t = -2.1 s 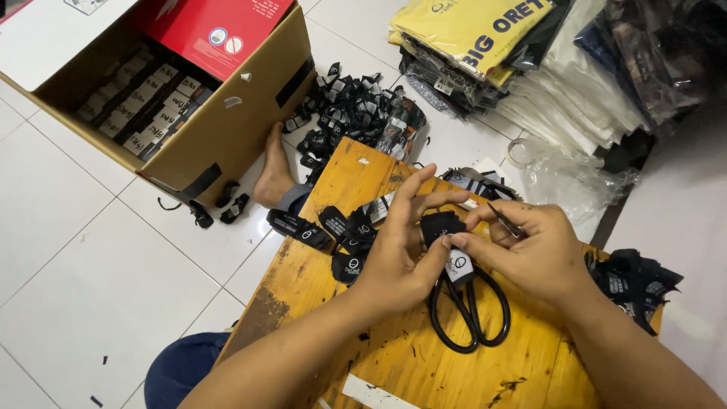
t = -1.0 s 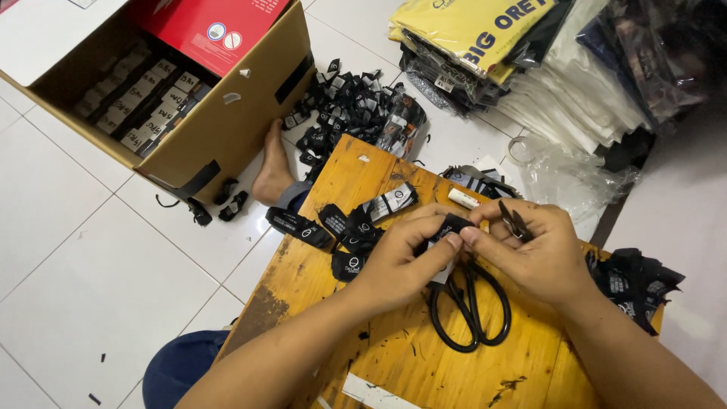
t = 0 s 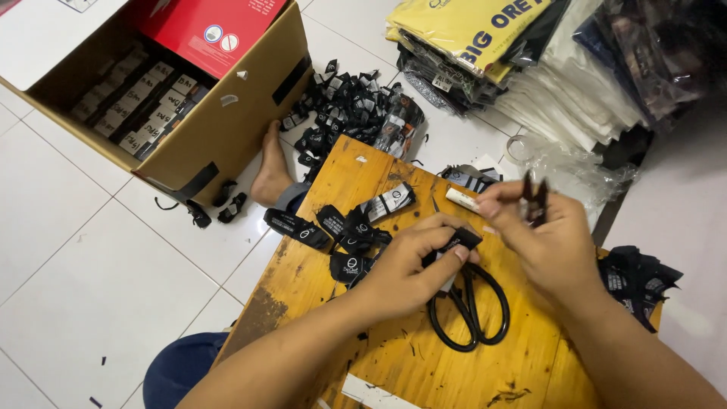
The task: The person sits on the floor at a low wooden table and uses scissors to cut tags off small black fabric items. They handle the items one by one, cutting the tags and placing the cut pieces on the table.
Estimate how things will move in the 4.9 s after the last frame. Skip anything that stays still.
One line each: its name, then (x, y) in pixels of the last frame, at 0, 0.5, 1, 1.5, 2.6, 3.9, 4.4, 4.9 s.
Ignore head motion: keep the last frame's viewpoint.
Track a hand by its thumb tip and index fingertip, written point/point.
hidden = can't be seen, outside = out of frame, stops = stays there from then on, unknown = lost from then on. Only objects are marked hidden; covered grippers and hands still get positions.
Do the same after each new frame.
bunch of black and white fabric labels: (453, 248) (449, 242) (446, 240) (451, 247) (453, 247) (453, 247) (444, 235) (439, 231)
small black thread snips: (534, 204) (535, 199) (531, 203) (511, 217) (481, 225) (480, 241) (478, 226) (476, 225)
left hand: (464, 252)/(479, 258) (458, 241)/(470, 248) (455, 237)/(471, 246) (466, 254)/(477, 259) (468, 246)/(468, 265) (463, 248)/(468, 265) (455, 232)/(460, 248) (451, 226)/(460, 239)
right hand: (482, 208)/(476, 203) (492, 195)/(482, 197) (498, 200)/(481, 211) (466, 232)/(458, 222) (489, 192)/(481, 253) (479, 206)/(497, 265) (488, 205)/(496, 261) (483, 204)/(489, 261)

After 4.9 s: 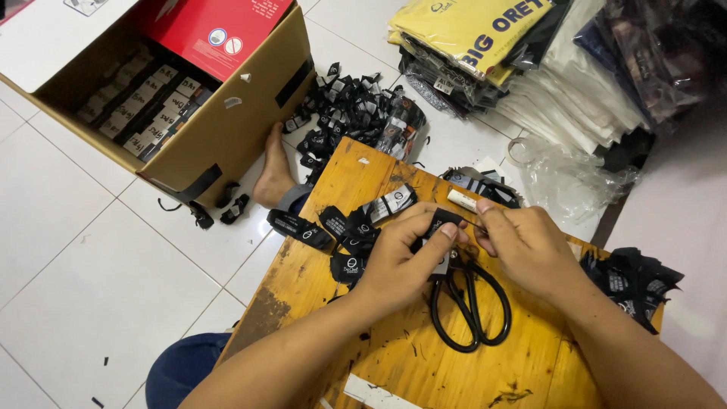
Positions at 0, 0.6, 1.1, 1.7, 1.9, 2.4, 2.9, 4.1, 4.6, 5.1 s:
small black thread snips: (477, 226) (477, 226) (477, 226) (478, 225) (477, 226) (477, 226) (513, 214) (509, 221) (507, 227) (506, 229)
left hand: (453, 226)/(462, 239) (453, 227)/(464, 241) (453, 227)/(464, 241) (454, 229)/(464, 243) (455, 230)/(462, 243) (453, 228)/(463, 243) (454, 225)/(458, 254) (445, 233)/(442, 177) (429, 224)/(436, 177) (420, 215)/(436, 179)
right hand: (485, 205)/(491, 261) (484, 197)/(491, 261) (487, 195)/(495, 260) (488, 197)/(497, 260) (487, 196)/(496, 261) (488, 197)/(498, 263) (462, 234)/(463, 212) (462, 229)/(464, 221) (454, 230)/(457, 220) (456, 233)/(457, 229)

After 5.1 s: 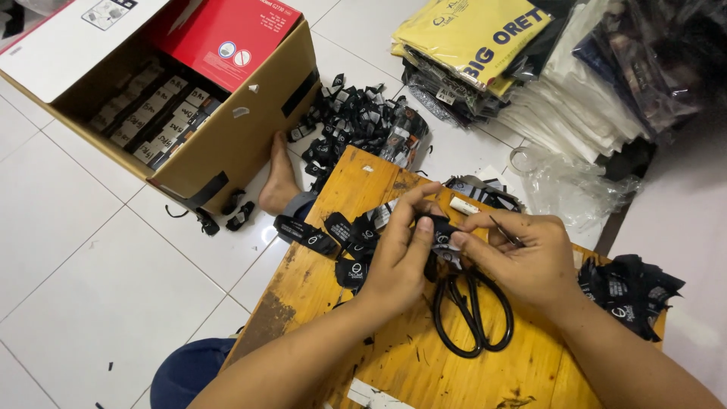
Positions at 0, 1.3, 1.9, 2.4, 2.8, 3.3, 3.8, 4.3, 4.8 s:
bunch of black and white fabric labels: (441, 240) (450, 246) (456, 251) (457, 255) (446, 240) (452, 244) (455, 246) (454, 245) (443, 238)
small black thread snips: (507, 234) (527, 219) (524, 216) (537, 212) (484, 223) (480, 234) (481, 238) (486, 220) (475, 230)
left hand: (423, 221)/(439, 185) (460, 243)/(468, 252) (465, 251)/(468, 264) (466, 257)/(469, 270) (449, 231)/(458, 251) (462, 238)/(457, 264) (464, 239)/(459, 270) (460, 239)/(461, 265) (453, 228)/(460, 243)
right hand: (458, 238)/(459, 234) (454, 240)/(458, 227) (473, 219)/(473, 209) (489, 206)/(486, 203) (496, 199)/(475, 238) (484, 209)/(481, 260) (483, 207)/(482, 259) (498, 194)/(486, 249) (485, 203)/(483, 261)

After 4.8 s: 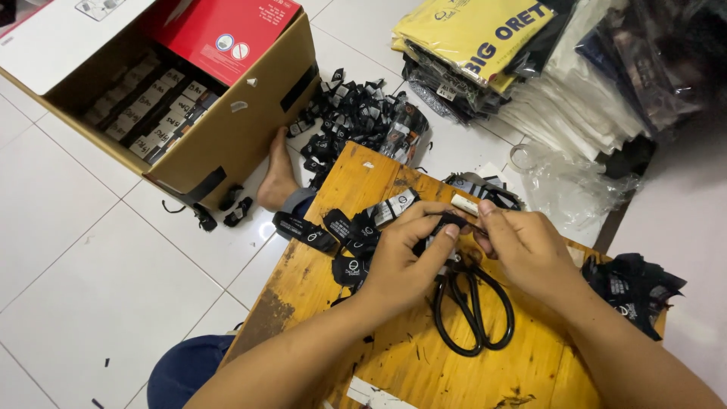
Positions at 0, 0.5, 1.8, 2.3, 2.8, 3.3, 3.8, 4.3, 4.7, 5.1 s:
left hand: (456, 226)/(463, 241) (456, 231)/(465, 243) (457, 229)/(472, 230) (458, 229)/(470, 235) (460, 231)/(472, 239) (461, 233)/(470, 246) (460, 235)/(470, 245) (460, 234)/(466, 252) stops

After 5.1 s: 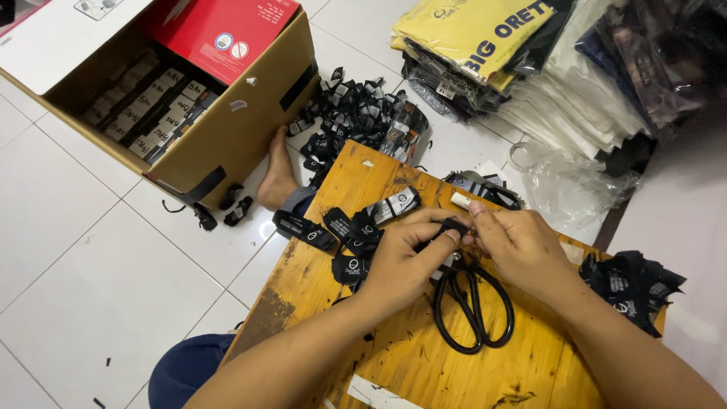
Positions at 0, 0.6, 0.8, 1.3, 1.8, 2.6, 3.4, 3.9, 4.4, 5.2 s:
small black thread snips: (474, 232) (474, 233) (474, 233) (474, 233) (482, 217) (487, 278) (513, 228) (504, 228) (505, 238) (508, 230)
left hand: (459, 232)/(467, 248) (459, 233)/(464, 252) (459, 234)/(465, 251) (460, 235)/(464, 252) (462, 236)/(468, 248) (440, 229)/(450, 185) (443, 228)/(449, 185) (449, 230)/(447, 187) (427, 219)/(438, 188) (454, 232)/(471, 226)
right hand: (478, 204)/(496, 264) (474, 202)/(489, 264) (478, 210)/(492, 264) (478, 207)/(491, 264) (497, 196)/(485, 252) (448, 278)/(450, 268) (465, 229)/(468, 227) (459, 232)/(465, 238) (459, 235)/(460, 233) (470, 229)/(475, 232)

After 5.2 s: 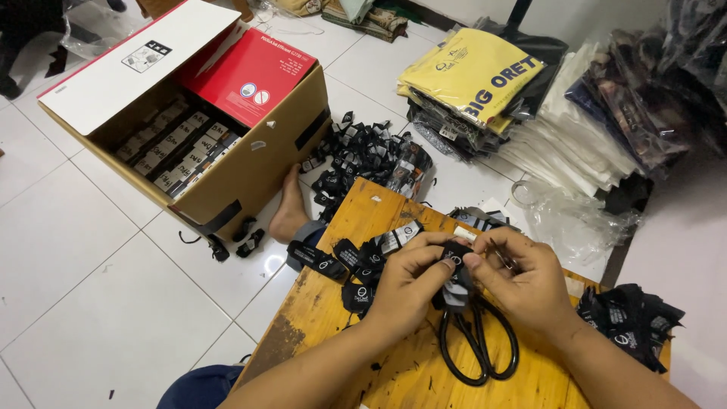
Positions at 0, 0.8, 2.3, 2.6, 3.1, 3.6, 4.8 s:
small black thread snips: (504, 259) (520, 245) (476, 260) stops
left hand: (455, 260)/(470, 254) (462, 269)/(476, 270) (455, 257)/(463, 261) (455, 257)/(464, 261) (456, 257)/(462, 265) (456, 258)/(464, 262) (460, 263)/(468, 268)
right hand: (469, 257)/(474, 261) (484, 245)/(477, 243) (480, 233)/(484, 286) (481, 232)/(488, 288) (481, 234)/(491, 289) (480, 229)/(491, 288) (480, 239)/(493, 294)

